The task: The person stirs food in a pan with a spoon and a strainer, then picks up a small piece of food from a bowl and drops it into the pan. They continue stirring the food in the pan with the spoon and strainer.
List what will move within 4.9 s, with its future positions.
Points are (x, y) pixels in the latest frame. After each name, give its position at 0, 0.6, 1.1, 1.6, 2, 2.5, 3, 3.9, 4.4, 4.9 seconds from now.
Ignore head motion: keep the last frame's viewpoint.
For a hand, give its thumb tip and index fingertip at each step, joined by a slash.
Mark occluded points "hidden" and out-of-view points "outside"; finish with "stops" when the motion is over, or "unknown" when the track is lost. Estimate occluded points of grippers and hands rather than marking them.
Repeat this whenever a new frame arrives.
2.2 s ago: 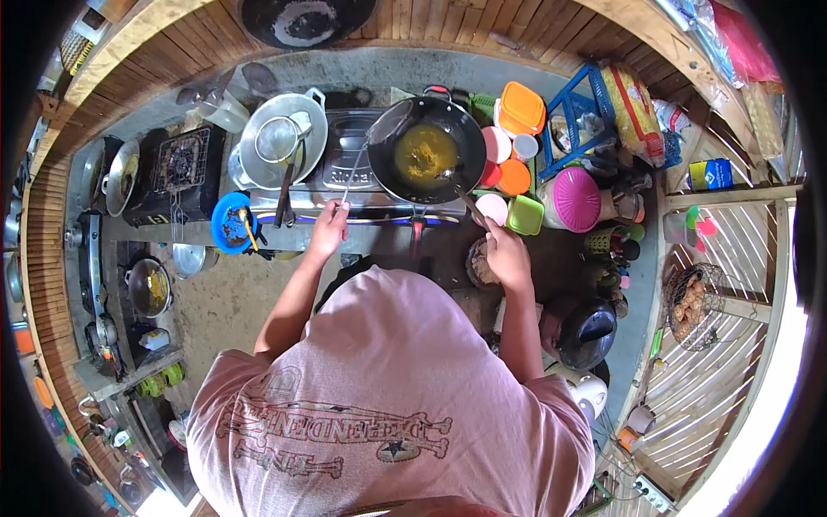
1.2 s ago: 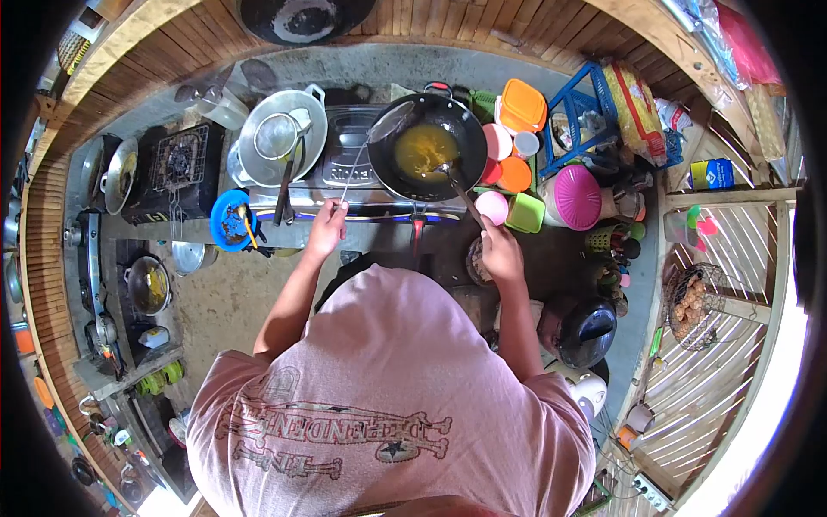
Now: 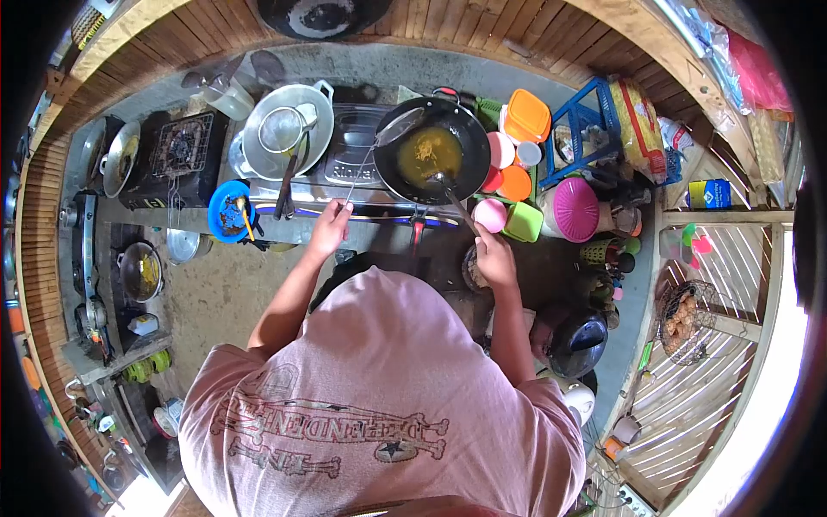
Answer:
metal ladle with dark handle: (454, 199) (457, 186) (450, 185) (471, 179) (476, 181) (481, 182) (480, 166) (451, 167) (464, 196) (457, 168)
long-handled wire mesh strainer: (379, 142) (383, 143) (382, 142) (381, 140) (383, 137) (404, 141) (392, 152) (378, 142) stops
left hand: (350, 201)/(351, 204) (354, 203)/(353, 207) (352, 202)/(352, 206) (350, 200)/(350, 204) (355, 195)/(354, 199) (371, 192)/(365, 192) (364, 207)/(362, 213) (350, 199)/(350, 203) stops
right hand: (480, 237)/(480, 220) (484, 224)/(482, 208) (475, 223)/(473, 209) (491, 220)/(492, 204) (495, 223)/(496, 205) (500, 225)/(500, 209) (497, 205)/(498, 191) (471, 203)/(468, 187) (488, 231)/(484, 216) (477, 207)/(475, 191)

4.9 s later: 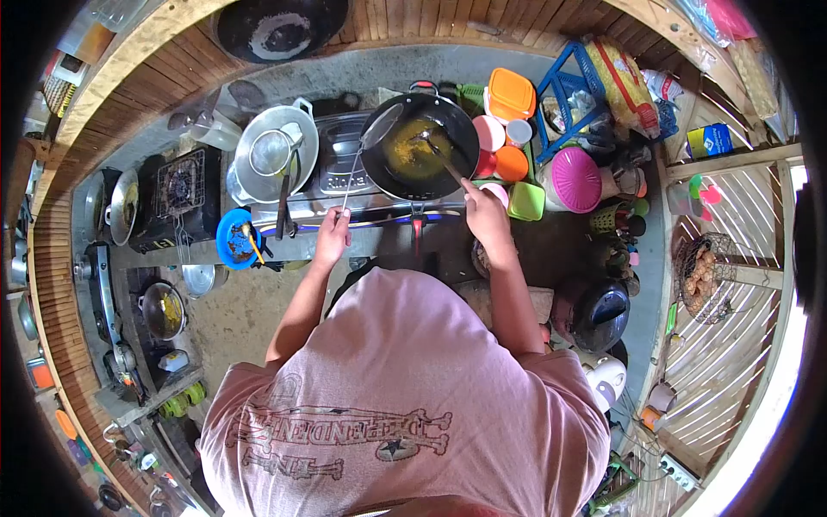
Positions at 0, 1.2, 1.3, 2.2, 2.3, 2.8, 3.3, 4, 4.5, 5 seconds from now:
metal ladle with dark handle: (443, 159) (440, 173) (451, 172) (459, 148) (447, 152) (464, 147) (442, 152) (461, 154) (464, 151) (445, 154)
right hand: (470, 194)/(465, 179) (468, 210)/(464, 194) (476, 208)/(474, 192) (478, 176)/(482, 165) (472, 177)/(470, 170) (485, 185)/(484, 175) (471, 188)/(464, 181) (477, 186)/(477, 176) (482, 190)/(482, 179) (471, 194)/(465, 184)

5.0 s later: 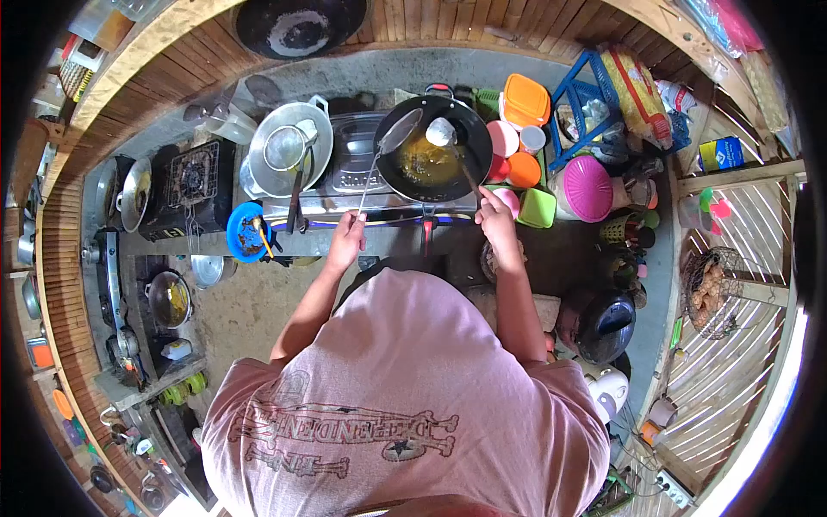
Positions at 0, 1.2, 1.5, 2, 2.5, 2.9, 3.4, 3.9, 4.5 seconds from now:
metal ladle with dark handle: (459, 158) (478, 176) (473, 174) (462, 160) (471, 158) (465, 162) stops
right hand: (482, 198)/(477, 188) (498, 211)/(496, 198) (493, 211)/(490, 199) (488, 203)/(485, 192) (489, 195)/(489, 184) (486, 210)/(492, 196) (446, 231)/(440, 234) (434, 219)/(428, 221) (433, 220)/(429, 221)

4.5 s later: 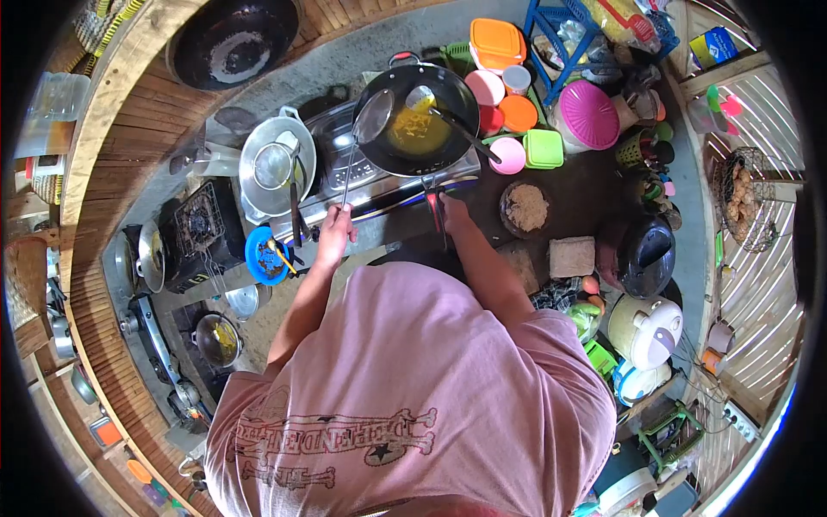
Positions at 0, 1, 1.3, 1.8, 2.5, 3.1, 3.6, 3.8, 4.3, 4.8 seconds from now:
metal ladle with dark handle: (456, 125) (456, 125) (449, 120) (457, 122) (471, 149) (451, 133) (478, 132) (470, 121) (433, 140) (476, 150)
long-handled wire mesh strainer: (358, 140) (360, 134) (368, 132) (363, 124) (357, 125) (349, 123) (350, 129) (345, 128) stops
left hand: (345, 203)/(352, 207) (353, 196)/(359, 201) (363, 193)/(368, 199) (359, 186)/(363, 190) (351, 183)/(355, 187) (342, 179)/(347, 185) (344, 186)/(348, 191) (341, 190)/(344, 194) stops
right hand: (441, 190)/(436, 192) (513, 136)/(512, 137) (477, 145)/(485, 134) (497, 148)/(493, 138) (495, 182)/(497, 166) (459, 173)/(460, 153) (484, 177)/(491, 161) (474, 155)/(478, 143) (450, 177)/(444, 156) (491, 192)/(483, 166)

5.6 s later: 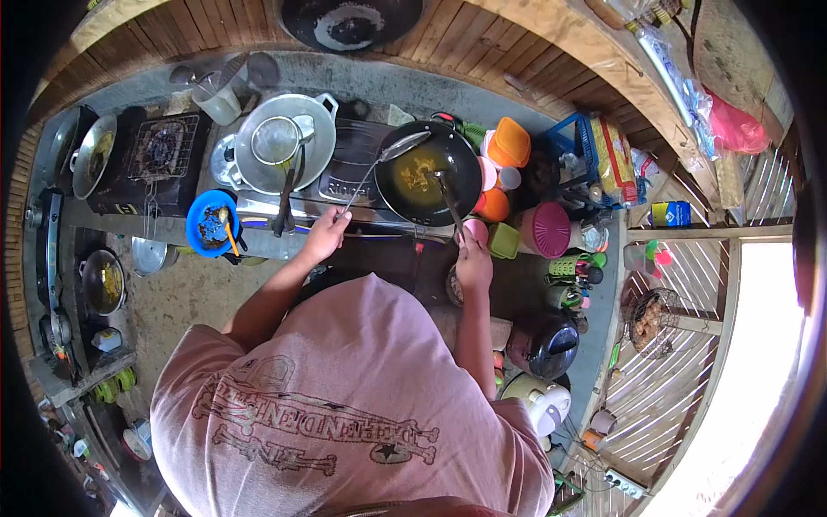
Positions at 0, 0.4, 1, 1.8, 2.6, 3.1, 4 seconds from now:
metal ladle with dark handle: (450, 202) (449, 223) (438, 207) (441, 206) (433, 207) (432, 196) (429, 199)
right hand: (464, 243)/(467, 225) (467, 261)/(469, 245) (453, 246)/(454, 229) (454, 248)/(459, 231) (450, 246)/(451, 230) (449, 235)/(450, 218) (444, 239)/(445, 223)

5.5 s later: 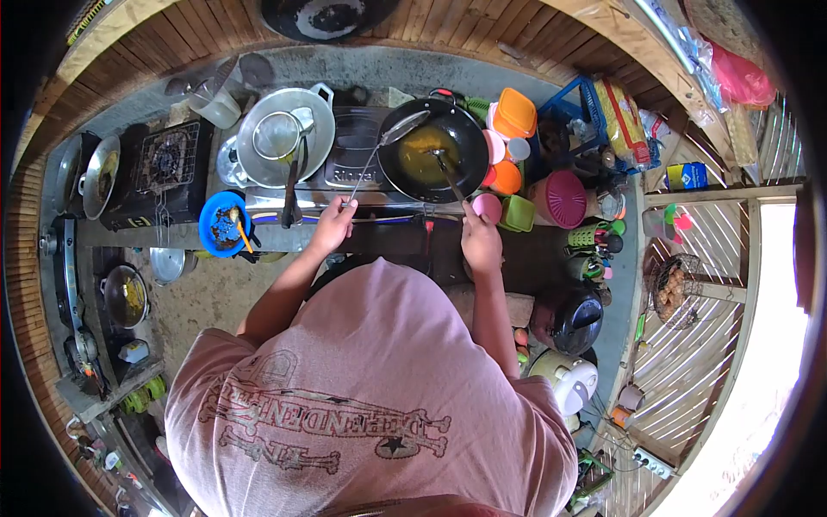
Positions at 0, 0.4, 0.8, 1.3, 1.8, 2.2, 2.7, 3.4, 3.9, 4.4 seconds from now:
metal ladle with dark handle: (448, 177) (450, 190) (442, 169) (466, 184) (474, 189) (478, 176) (458, 167) (474, 169) (453, 158) (472, 167)
right hand: (468, 218)/(467, 201) (468, 230)/(468, 212) (459, 208)/(458, 192) (480, 224)/(483, 208) (487, 227)/(490, 211) (488, 219)/(493, 204) (479, 192)/(473, 186) (488, 207)/(490, 199) (476, 202)/(471, 192) (487, 212)/(486, 200)

